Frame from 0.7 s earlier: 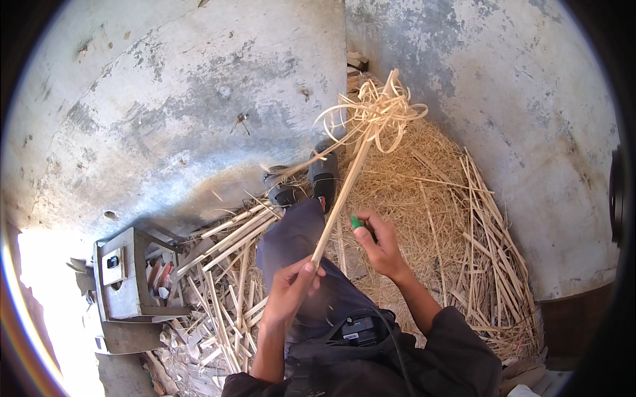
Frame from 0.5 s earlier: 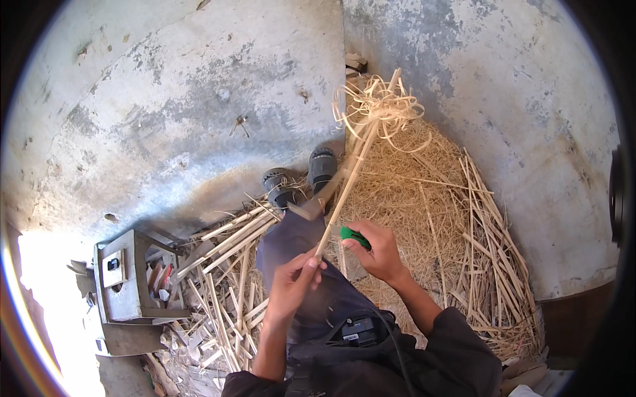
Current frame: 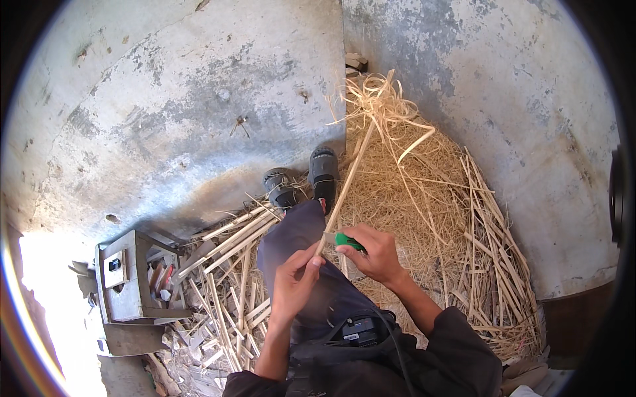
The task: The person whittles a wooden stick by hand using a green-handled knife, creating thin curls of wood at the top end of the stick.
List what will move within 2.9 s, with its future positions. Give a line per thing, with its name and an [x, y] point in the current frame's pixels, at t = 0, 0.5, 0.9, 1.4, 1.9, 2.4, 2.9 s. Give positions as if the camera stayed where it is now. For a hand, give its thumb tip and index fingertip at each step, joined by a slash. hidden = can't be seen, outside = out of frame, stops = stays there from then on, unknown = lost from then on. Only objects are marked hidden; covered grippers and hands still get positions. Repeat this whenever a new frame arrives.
wooden stick with curled shavings: [355, 166] [358, 164] [357, 165] [356, 166] [358, 166] [362, 186] [357, 178]
green-handled knife: [343, 239] [341, 246] [342, 244] [343, 241] [346, 237] [377, 197] [342, 245]
left hand: [318, 257]/[322, 243] [318, 257]/[322, 243] [318, 258]/[321, 244] [318, 261]/[319, 246] [320, 263]/[319, 249] [320, 275]/[324, 267] [318, 268]/[323, 256]
right hand: [336, 250]/[342, 233] [333, 257]/[339, 239] [334, 255]/[340, 238] [335, 252]/[343, 236] [338, 247]/[348, 233] [370, 202]/[376, 195] [336, 252]/[342, 238]

